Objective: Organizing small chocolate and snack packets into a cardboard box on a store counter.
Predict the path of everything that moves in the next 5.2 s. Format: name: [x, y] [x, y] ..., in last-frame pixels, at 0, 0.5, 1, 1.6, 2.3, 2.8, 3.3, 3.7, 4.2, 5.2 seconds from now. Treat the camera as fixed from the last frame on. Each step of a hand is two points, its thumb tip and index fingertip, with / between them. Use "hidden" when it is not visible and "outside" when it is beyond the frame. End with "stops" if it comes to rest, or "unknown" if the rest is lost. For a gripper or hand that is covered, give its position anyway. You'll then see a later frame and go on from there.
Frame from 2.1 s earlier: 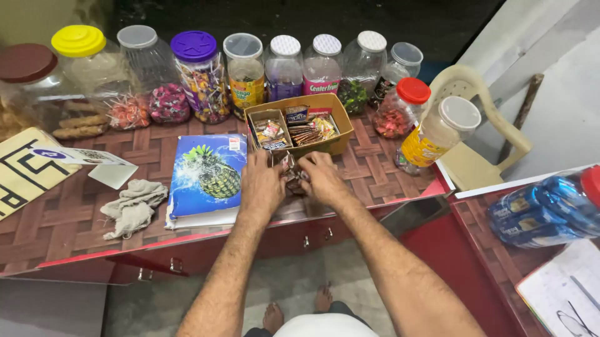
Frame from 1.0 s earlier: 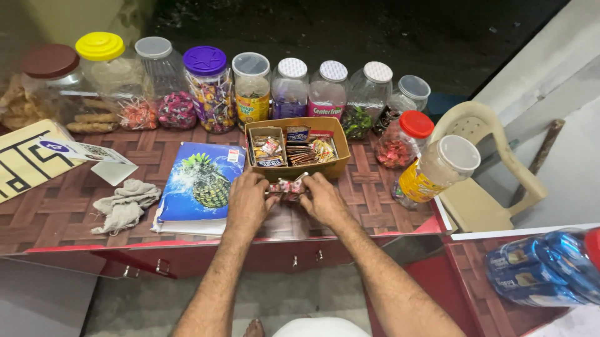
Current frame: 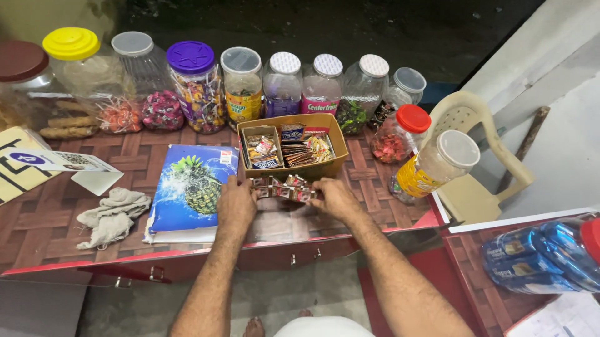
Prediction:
strip of brown and red snack packets: [283, 189] [298, 196] [296, 196] [291, 193] [292, 196] [284, 196] [289, 193] [293, 196] [295, 188] [299, 190]
left hand: [260, 194]/[250, 184] [295, 201]/[289, 197] [284, 199]/[280, 179] [263, 197]/[259, 176] [276, 197]/[277, 173] [261, 189]/[264, 177] [270, 189]/[278, 184] [293, 194]/[288, 190] [296, 181]/[294, 187] [299, 184]/[294, 185]
right hand: [310, 202]/[314, 191] [305, 203]/[307, 190] [304, 200]/[307, 191] [312, 197]/[318, 190] [307, 193]/[308, 186] [303, 191]/[308, 186] [306, 191]/[309, 186] [300, 188]/[301, 187] [302, 177]/[299, 177] [301, 191]/[303, 187]

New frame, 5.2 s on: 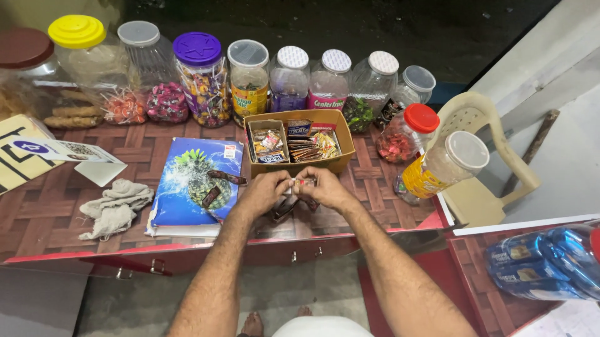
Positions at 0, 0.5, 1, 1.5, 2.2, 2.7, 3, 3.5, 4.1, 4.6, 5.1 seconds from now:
strip of brown and red snack packets: [292, 188] [291, 183] [289, 183] [286, 181] [292, 190] [291, 191] [289, 189] [289, 191] [280, 186] [287, 185] [290, 186]
left hand: [292, 182]/[288, 183] [291, 185]/[287, 180] [288, 184]/[283, 184] [291, 183]/[285, 175] [288, 190]/[285, 184] [291, 194]/[287, 186] [291, 191]/[290, 182] [289, 187]/[288, 184] [285, 177]/[282, 175] [290, 188]/[286, 164] [285, 189]/[282, 182]
right hand: [295, 189]/[297, 185] [293, 185]/[299, 184] [294, 188]/[296, 186] [299, 176]/[298, 169] [301, 182]/[304, 180] [292, 194]/[300, 193] [289, 190]/[298, 190] [293, 184]/[297, 193] [301, 181]/[302, 183] [287, 181]/[291, 188] [302, 176]/[300, 185]

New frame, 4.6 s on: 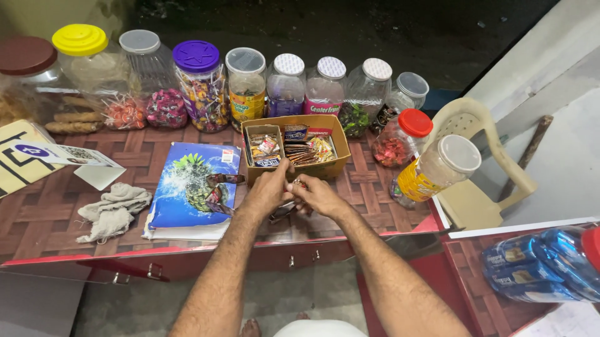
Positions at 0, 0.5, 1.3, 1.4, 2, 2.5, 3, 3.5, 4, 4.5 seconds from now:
left hand: [293, 193]/[289, 169] [288, 194]/[285, 187] [292, 195]/[292, 190] [291, 190]/[290, 187] [292, 196]/[287, 187] [291, 188]/[289, 179] [296, 196]/[290, 171] [285, 193]/[283, 185] [290, 196]/[291, 189] [295, 190]/[288, 190]
right hand: [290, 186]/[293, 193] [304, 182]/[302, 191] [293, 193]/[299, 195] [294, 189]/[298, 193] [295, 192]/[296, 194] [297, 184]/[296, 181] [297, 177]/[298, 189] [304, 185]/[307, 188] [301, 197]/[303, 191] [295, 191]/[297, 191]

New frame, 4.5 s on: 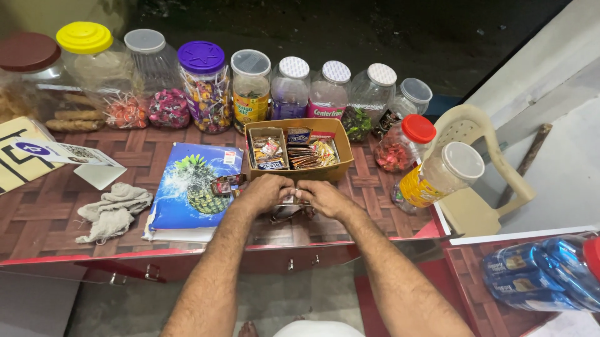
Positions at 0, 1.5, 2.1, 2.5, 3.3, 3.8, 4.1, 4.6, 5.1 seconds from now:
strip of brown and red snack packets: [291, 199] [289, 192] [292, 194] [292, 200] [291, 197] [290, 193] [280, 190] [291, 187] [288, 194]
left hand: [294, 192]/[288, 191] [296, 200]/[288, 174] [294, 195]/[288, 190] [296, 196]/[288, 195] [290, 202]/[289, 195] [292, 195]/[291, 189] [286, 191]/[285, 184] [296, 198]/[291, 159] [288, 192]/[284, 187]
right hand: [294, 192]/[297, 193] [294, 185]/[295, 192] [294, 193]/[303, 192] [296, 193]/[298, 194] [298, 201]/[300, 200] [294, 196]/[297, 192] [307, 188]/[310, 189] [290, 185]/[290, 188] [290, 190]/[298, 193]

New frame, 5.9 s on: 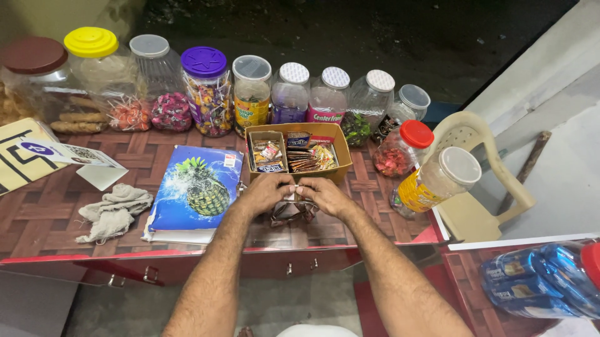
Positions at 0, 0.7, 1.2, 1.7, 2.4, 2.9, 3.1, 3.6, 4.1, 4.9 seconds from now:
left hand: [295, 189]/[291, 189] [296, 186]/[290, 187] [295, 178]/[294, 182] [298, 194]/[291, 182] [304, 199]/[298, 179] [303, 199]/[296, 179] [294, 192]/[291, 187] [302, 199]/[300, 195] [296, 197]/[291, 195] [299, 194]/[294, 195]
right hand: [297, 189]/[299, 195] [296, 186]/[301, 187] [299, 178]/[301, 181] [301, 192]/[299, 185] [309, 184]/[306, 181] [310, 185]/[310, 190] [315, 187]/[313, 192] [312, 185]/[309, 191] [296, 198]/[300, 203] [303, 195]/[304, 195]

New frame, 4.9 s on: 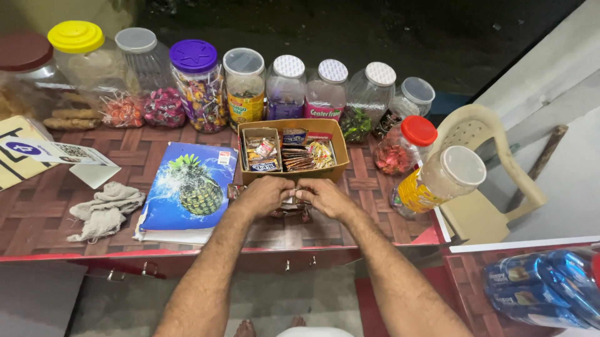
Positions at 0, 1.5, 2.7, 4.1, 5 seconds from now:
strip of brown and red snack packets: [292, 201] [290, 204] [279, 198] [276, 189] [271, 191]
left hand: [293, 192]/[288, 193] [288, 200]/[282, 194] [278, 195]/[275, 188] [273, 183]/[271, 182] [272, 190]/[272, 179]
right hand: [296, 193]/[298, 192] [298, 196]/[298, 196] [279, 187]/[286, 198] [277, 189]/[277, 184] [291, 177]/[291, 175]

